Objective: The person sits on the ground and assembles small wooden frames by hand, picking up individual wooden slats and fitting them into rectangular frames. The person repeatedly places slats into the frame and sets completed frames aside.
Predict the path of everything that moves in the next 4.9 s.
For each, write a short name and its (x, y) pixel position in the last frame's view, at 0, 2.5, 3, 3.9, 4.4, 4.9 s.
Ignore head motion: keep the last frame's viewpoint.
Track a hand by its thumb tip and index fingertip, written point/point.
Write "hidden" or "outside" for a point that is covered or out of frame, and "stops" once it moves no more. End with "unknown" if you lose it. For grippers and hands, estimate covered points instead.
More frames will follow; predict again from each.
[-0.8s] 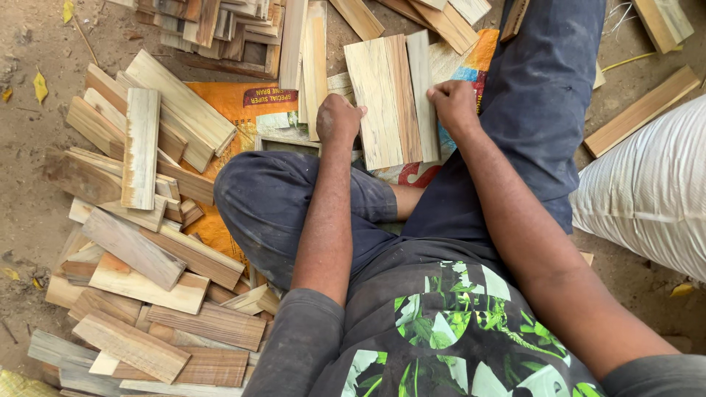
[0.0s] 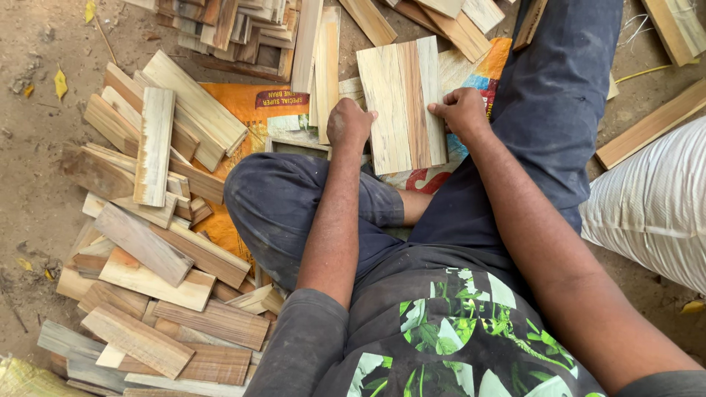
narrow grey slat: (432, 100) (461, 60) stops
right hand: (429, 106)/(440, 107) outside outside outside unknown

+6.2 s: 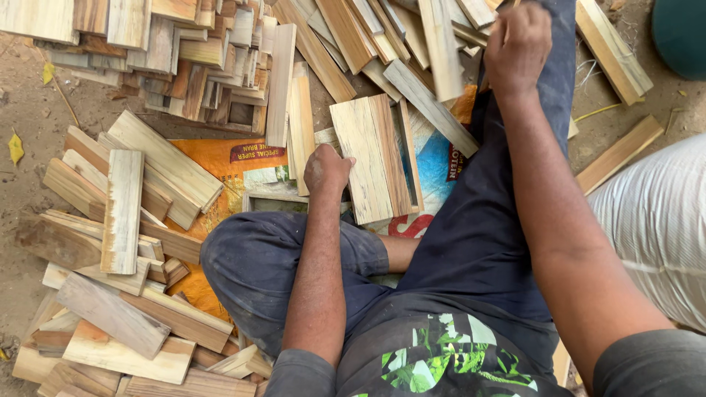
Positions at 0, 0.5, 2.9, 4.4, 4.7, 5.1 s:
brown striped slat: (390, 156) (390, 156) (390, 156) (392, 149) (459, 118) (426, 114)
narrow grey slat: (430, 108) (430, 108) (430, 108) (402, 135) (469, 103) (395, 149)
right hand: (506, 20)/(500, 17) (499, 28)/(495, 37) unknown

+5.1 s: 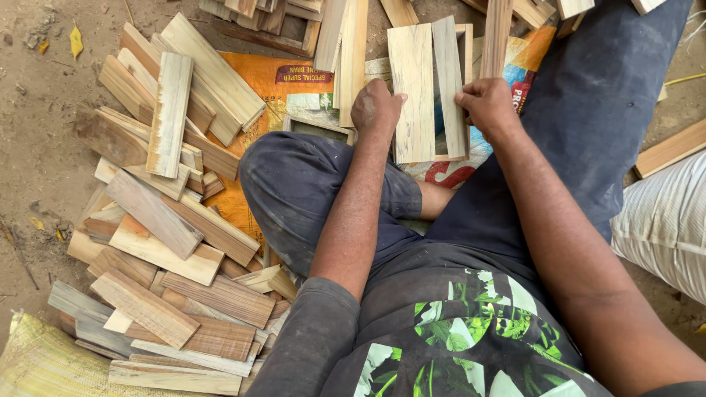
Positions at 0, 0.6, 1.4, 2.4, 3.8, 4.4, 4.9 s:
wide pale slat with dark grain: (411, 94) (410, 94) (412, 94) (411, 81) (200, 184) stops
narrow grey slat: (450, 88) (523, 52) (539, 28) (529, 57) stops
yellowish slat: (352, 61) (352, 61) (354, 37) (452, 73) (471, 118) (470, 94) (469, 70)
brown slat with yellow edge: (212, 232) (212, 232) (212, 232) (212, 232) (212, 232) (159, 230) (233, 179)
left hand: (405, 96)/(385, 97) (404, 98)/(386, 98) (374, 89)/(345, 76) (434, 106)/(428, 102) (155, 231)/(146, 227) (214, 252)/(199, 250) (234, 220)/(227, 200)
right hand: (458, 94)/(459, 95) (528, 57)/(527, 56) (523, 56)/(537, 24) (453, 80)/(449, 84) (461, 107)/(461, 103) unknown

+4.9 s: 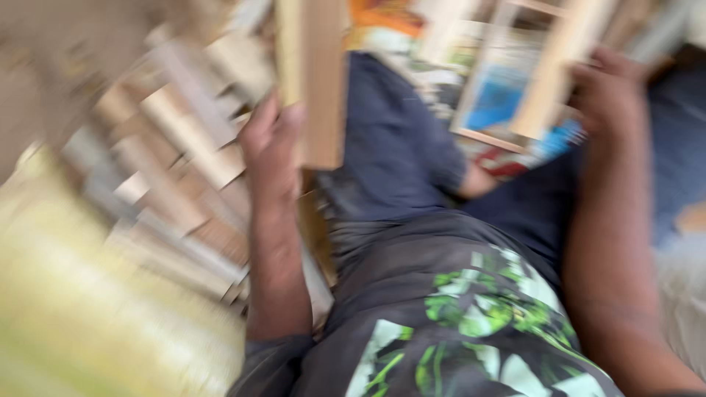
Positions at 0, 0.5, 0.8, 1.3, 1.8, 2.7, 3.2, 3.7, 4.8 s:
narrow grey slat: (657, 35) (657, 35) (657, 35) (657, 35) (657, 35) (572, 74) (568, 76) (568, 82) (588, 62)
yellowish slat: (563, 66) (526, 75) stops
brown slat with yellow edge: (312, 77) (491, 58) (493, 65) (493, 68) (492, 68) (493, 68) (494, 68) (492, 74) (478, 35)
left hand: (298, 119)/(296, 98) (469, 82)/(467, 77) (472, 78)/(466, 68) (483, 65)/(478, 60) (480, 66)/(477, 58) (483, 70)/(471, 72) (481, 81)/(467, 81) (480, 83)/(461, 78) (488, 37)/(506, 50)
right hand: (573, 70)/(574, 55) (537, 78)/(538, 61) (532, 81)/(533, 65) (531, 87)/(533, 76) (529, 84)/(532, 78) (554, 90)/(564, 85) (544, 101)/(550, 106) (539, 104)/(548, 114) (521, 86)/(566, 74)

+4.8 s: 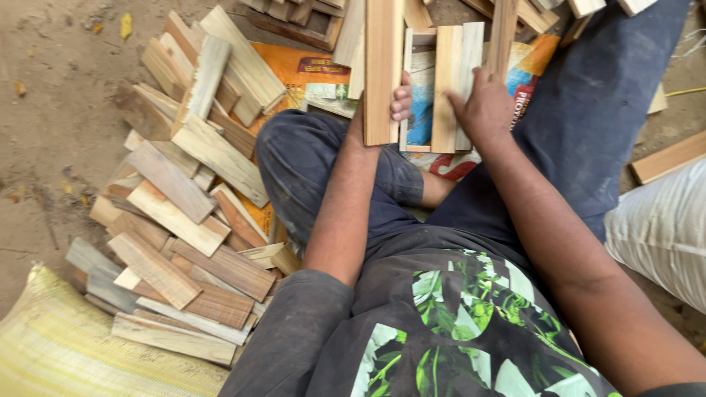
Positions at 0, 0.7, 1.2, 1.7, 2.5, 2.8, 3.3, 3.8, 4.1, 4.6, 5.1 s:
narrow grey slat: (470, 77) (470, 77) (470, 77) (470, 77) outside outside outside hidden hidden hidden hidden
yellowish slat: (447, 88) (463, 67) (484, 79) (540, 58) outside outside hidden hidden hidden hidden hidden
brown slat with yellow edge: (383, 68) (404, 59) outside outside outside outside outside hidden hidden hidden hidden
short pale slat: hidden hidden hidden hidden (180, 157) (180, 157) (180, 157) (180, 157) (180, 157) (155, 201) (111, 160)
left hand: (390, 68)/(410, 73) (389, 61)/(399, 70) outside unknown
right hand: (445, 96)/(479, 76) (474, 78)/(469, 82) (487, 80)/(481, 62) (513, 88)/(531, 80) outside outside unknown

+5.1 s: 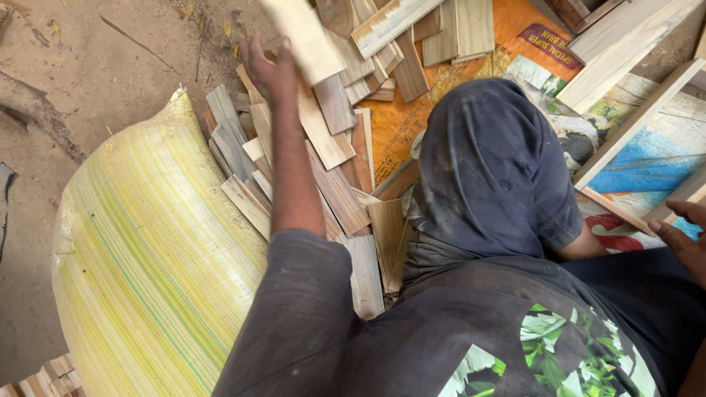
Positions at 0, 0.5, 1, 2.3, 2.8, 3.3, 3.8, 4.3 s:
wide pinkish-grey slat: (331, 97) (326, 103) (348, 105) (620, 167) (593, 177) (606, 176) (608, 177) (606, 160)
narrow cream slat: hidden hidden hidden (340, 167) (293, 146) (340, 155) (346, 98) (375, 146)
left hand: (288, 46)/(256, 35) (339, 127)/(312, 116) (307, 135)/(301, 118) (320, 166)/(304, 161) (276, 121)/(274, 117) (350, 136)/(323, 116) (366, 75)/(339, 47) (384, 138)/(366, 116)
right hand: (650, 221)/(672, 205) (658, 223)/(678, 208) (643, 198)/(659, 173) (635, 210)/(635, 202) (617, 215)/(613, 203) (622, 218)/(617, 208) (626, 219)/(621, 208) (613, 213)/(613, 192)

